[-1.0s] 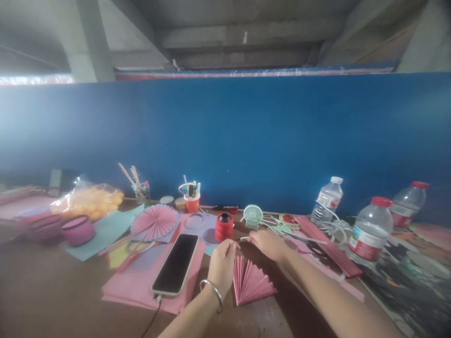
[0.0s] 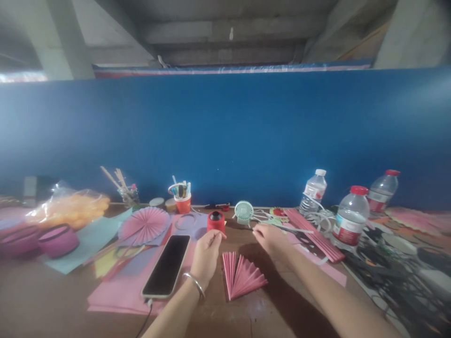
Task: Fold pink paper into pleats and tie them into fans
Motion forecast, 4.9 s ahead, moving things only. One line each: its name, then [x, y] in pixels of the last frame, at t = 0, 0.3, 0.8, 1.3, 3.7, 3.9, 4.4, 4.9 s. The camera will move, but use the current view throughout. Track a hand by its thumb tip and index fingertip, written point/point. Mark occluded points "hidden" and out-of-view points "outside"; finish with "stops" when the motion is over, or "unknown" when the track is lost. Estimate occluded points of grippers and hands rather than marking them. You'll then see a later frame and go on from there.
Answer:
strand of red thread: [225, 236] [226, 236] [243, 230] [237, 229] hidden hidden hidden hidden
left hand: [222, 234]/[225, 240] [228, 240]/[231, 246] [229, 244]/[231, 252] [229, 246]/[232, 254] unknown
right hand: [255, 233]/[255, 239] [230, 241]/[224, 229] [258, 213]/[257, 218] [252, 223]/[245, 215] [236, 257]/[237, 258] [236, 256]/[236, 259] [240, 247]/[241, 251] [244, 249]/[246, 252]

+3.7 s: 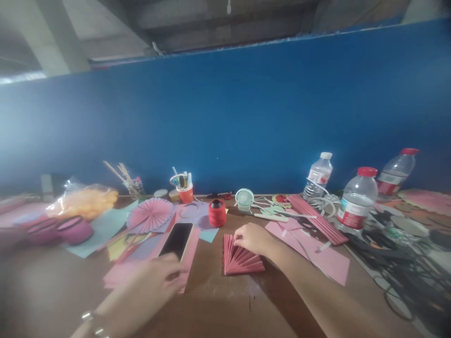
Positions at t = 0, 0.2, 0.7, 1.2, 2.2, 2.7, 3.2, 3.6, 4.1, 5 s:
pink pleated paper fan: [240, 258] [240, 258] [242, 254] [240, 254] [239, 252] [240, 253] [242, 254] [238, 246] [236, 238] [203, 211]
right hand: [235, 242]/[236, 243] [235, 241]/[236, 244] [239, 233]/[240, 236] [244, 234]/[246, 237] [242, 238]/[243, 239] [241, 240]/[240, 242] [242, 241]/[241, 243] [244, 235]/[243, 238] [245, 224]/[244, 228] [230, 250]/[229, 254]

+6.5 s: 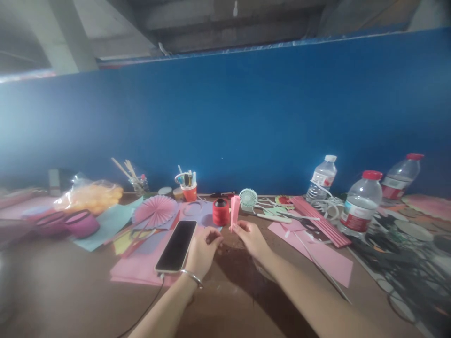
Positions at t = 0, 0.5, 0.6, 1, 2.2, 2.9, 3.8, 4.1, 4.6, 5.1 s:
pink pleated paper fan: [235, 211] [241, 207] [242, 207] [243, 206] [238, 205] [233, 209] [231, 210] [218, 209] [210, 208] [213, 208]
strand of red thread: [226, 236] [229, 232] [230, 233] [231, 232] [235, 230] hidden hidden hidden hidden hidden
left hand: [223, 238]/[222, 240] [221, 238]/[220, 240] [221, 238]/[219, 240] [222, 240]/[223, 237] [234, 233]/[232, 235] [237, 235]/[234, 237] [232, 228]/[234, 243] [226, 226]/[229, 234] [223, 226]/[225, 224] [226, 227]/[228, 226]
right hand: [233, 225]/[232, 233] [240, 219]/[237, 227] [240, 218]/[238, 226] [242, 217]/[240, 224] [237, 220]/[236, 227] [234, 224]/[231, 232] [232, 226]/[228, 230] [234, 224]/[229, 226] [227, 240]/[223, 240] [222, 240]/[222, 246]

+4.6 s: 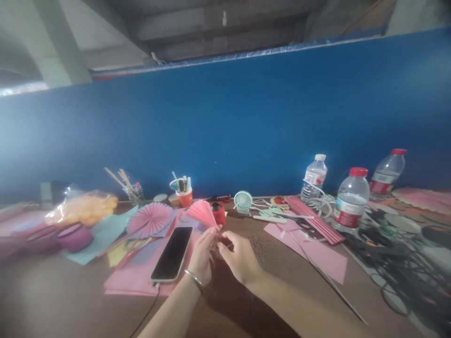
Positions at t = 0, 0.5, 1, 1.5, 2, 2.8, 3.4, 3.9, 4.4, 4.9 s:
pink pleated paper fan: [204, 213] [207, 212] [213, 211] [216, 213] [224, 217] [228, 218] [212, 210] [216, 212] [223, 217] [231, 221]
left hand: [217, 230]/[220, 229] [220, 231]/[222, 230] [217, 231]/[220, 232] [216, 231]/[218, 237] [217, 233]/[216, 243] [218, 233]/[217, 244] [212, 230]/[208, 239] [210, 229]/[210, 236] [215, 231]/[213, 241] [219, 234]/[216, 245]
right hand: [221, 244]/[217, 244] [216, 245]/[216, 251] [223, 241]/[221, 248] [226, 238]/[225, 244] [234, 233]/[235, 235] [240, 226]/[242, 227] [236, 238]/[236, 239] [236, 241]/[237, 243] [242, 221]/[244, 224] [248, 212]/[250, 217]

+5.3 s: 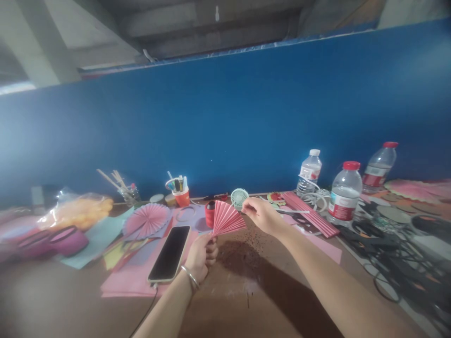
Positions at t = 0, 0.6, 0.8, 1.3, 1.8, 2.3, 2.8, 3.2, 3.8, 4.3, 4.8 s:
pink pleated paper fan: [226, 218] [227, 217] [217, 213] [206, 210] [201, 215] [198, 214] [191, 213] [194, 210] [205, 213] [216, 219] [217, 221]
strand of red thread: hidden hidden hidden hidden hidden hidden hidden hidden [212, 244] [226, 224] [231, 222]
left hand: [214, 233]/[212, 243] [214, 234]/[211, 244] [213, 234]/[208, 243] [203, 226]/[204, 237] [201, 226]/[204, 237] [198, 226]/[202, 232] [200, 225]/[201, 232] [202, 225]/[203, 232] [210, 228]/[209, 228] [217, 232]/[218, 234] [213, 230]/[216, 230]
right hand: [244, 209]/[246, 214] [242, 210]/[245, 215] [238, 219]/[239, 223] [232, 241]/[230, 245] [230, 241]/[232, 243] [232, 242]/[232, 243] [235, 242]/[235, 244] [231, 256]/[231, 255] [218, 265]/[217, 267] [236, 218]/[236, 222] [243, 216]/[243, 218]

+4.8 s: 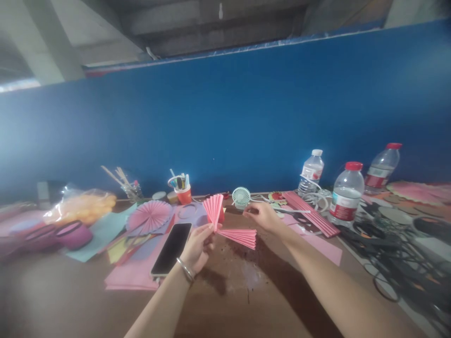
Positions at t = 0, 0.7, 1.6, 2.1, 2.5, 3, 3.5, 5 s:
pink pleated paper fan: [219, 219] [205, 211] [204, 211] [202, 210] [202, 211] [206, 211] [212, 222] [218, 220]
left hand: [215, 227]/[218, 227] [204, 223]/[203, 226] [206, 224]/[202, 228] [204, 223]/[202, 227] [204, 223]/[202, 226] [208, 223]/[206, 227] [210, 225]/[214, 222] [217, 227]/[218, 226]
right hand: [245, 214]/[244, 216] [236, 236]/[237, 238] [239, 233]/[237, 236] [233, 243]/[233, 247] [242, 224]/[234, 224] [233, 234]/[224, 231] unknown

